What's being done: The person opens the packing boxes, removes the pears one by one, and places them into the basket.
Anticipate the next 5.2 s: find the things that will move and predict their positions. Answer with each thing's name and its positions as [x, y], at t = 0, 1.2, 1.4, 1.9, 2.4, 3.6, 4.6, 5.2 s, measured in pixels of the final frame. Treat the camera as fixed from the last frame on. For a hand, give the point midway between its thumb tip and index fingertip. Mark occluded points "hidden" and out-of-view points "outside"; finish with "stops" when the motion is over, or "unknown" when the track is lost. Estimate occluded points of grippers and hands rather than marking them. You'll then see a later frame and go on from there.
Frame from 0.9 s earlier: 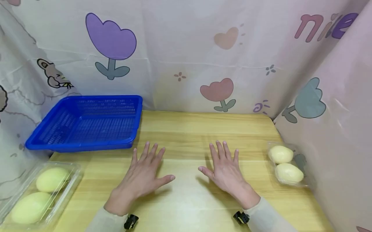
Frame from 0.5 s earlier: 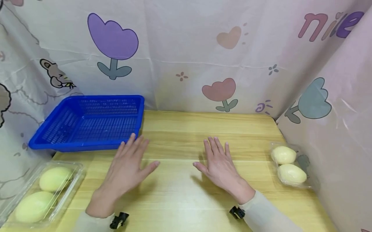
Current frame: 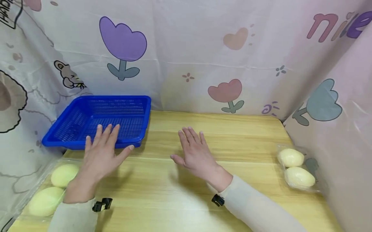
blue plastic basket: [102, 122] [112, 122] [122, 122] [153, 122] [174, 123] [189, 121] stops
left hand: [119, 135] [117, 133] [126, 134] [136, 136] [150, 138] [165, 135] [167, 139] unknown
right hand: [171, 144] [141, 144] [152, 144] [184, 144] [206, 144] [223, 140] [228, 141] [253, 148]

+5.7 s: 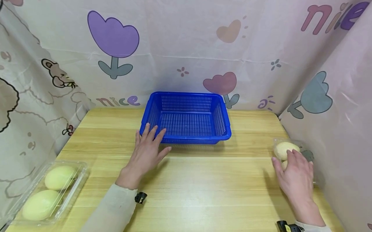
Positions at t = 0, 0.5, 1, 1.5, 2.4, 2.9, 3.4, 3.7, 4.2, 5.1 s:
clear plastic clamshell box: [294, 161] [293, 161] [293, 161] [286, 161] [258, 157] [246, 160] [235, 163] [232, 164] [216, 167] [191, 169]
pale yellow pear: [286, 166] [286, 166] [286, 166] [279, 165] [256, 165] [245, 169] [238, 171] [236, 174] [224, 176] [199, 174]
pale yellow pear: [287, 150] [287, 150] [287, 150] [280, 150] [249, 150] [235, 153] [224, 158] [221, 160] [205, 165] [182, 170]
right hand: [281, 156] [286, 160] [286, 161] [281, 162] [254, 164] [242, 169] [232, 172] [229, 176] [214, 181] [192, 182]

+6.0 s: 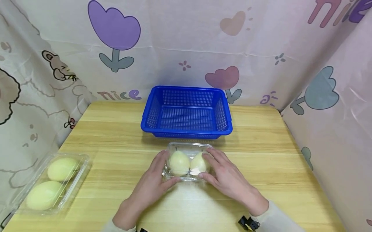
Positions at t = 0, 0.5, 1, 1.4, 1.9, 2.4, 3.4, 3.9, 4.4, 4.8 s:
clear plastic clamshell box: [189, 162] [185, 160] [184, 160] [178, 160] [175, 159] stops
pale yellow pear: [199, 165] [196, 164] [194, 163] [189, 164] [185, 163] stops
pale yellow pear: [179, 163] [175, 162] [174, 161] [169, 161] [166, 159] [165, 156] [165, 156] [164, 157] stops
left hand: [169, 165] [167, 177] [172, 181] [178, 182] [179, 180] stops
right hand: [198, 166] [194, 165] [191, 164] [187, 165] [184, 167] [195, 165] [190, 178] [192, 174] [195, 171] [195, 167]

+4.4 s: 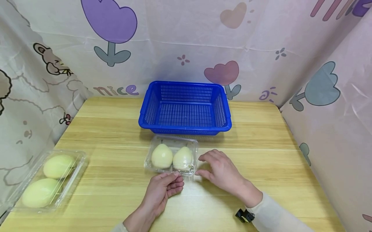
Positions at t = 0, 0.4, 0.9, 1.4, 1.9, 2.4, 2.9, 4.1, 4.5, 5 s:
clear plastic clamshell box: [171, 155] [171, 155] [172, 156] [172, 156] [172, 156] [172, 157] [174, 157] [179, 153] stops
pale yellow pear: [183, 159] [182, 158] [183, 158] [183, 159] [183, 160] [184, 159] [186, 163] stops
pale yellow pear: [162, 156] [162, 156] [162, 157] [161, 157] [162, 157] [162, 158] [165, 158] [166, 162] stops
left hand: [176, 177] [176, 176] [177, 177] [176, 178] [177, 178] [178, 179] [180, 182] [171, 178] [156, 154] [158, 160]
right hand: [194, 168] [194, 164] [193, 159] [191, 164] [191, 164] [192, 164] [196, 150] [201, 139] stops

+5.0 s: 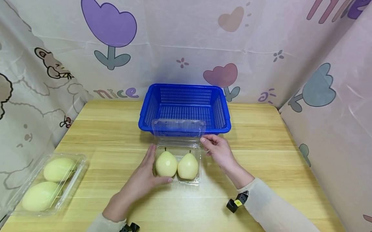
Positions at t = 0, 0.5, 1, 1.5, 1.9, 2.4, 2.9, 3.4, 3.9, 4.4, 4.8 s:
pale yellow pear: [188, 166] [192, 173] [192, 172] [192, 172] [191, 173] [191, 174] [191, 174] [191, 176] [191, 173] [190, 168] [197, 153]
pale yellow pear: [166, 164] [170, 171] stops
left hand: [158, 162] [164, 171] stops
right hand: [198, 140] [203, 143] [203, 141] [193, 158] [188, 168] [187, 173] [186, 176] [187, 179] [186, 176] [187, 171] [193, 155]

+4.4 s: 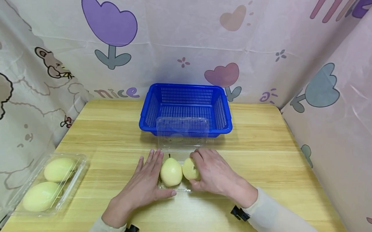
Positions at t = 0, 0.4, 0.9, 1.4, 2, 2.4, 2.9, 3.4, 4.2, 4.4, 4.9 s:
pale yellow pear: [191, 169] [198, 154] [216, 109] [211, 101] [207, 118] [207, 122] stops
pale yellow pear: [171, 172] [171, 172] [171, 172] [171, 172] [171, 172] [171, 172] [171, 172] [171, 172] [171, 172] [170, 173] [178, 176]
right hand: [187, 171] [195, 156] [213, 111] [208, 102] [204, 120] [204, 123] [204, 123] [206, 101] [166, 170] [165, 173] [174, 178]

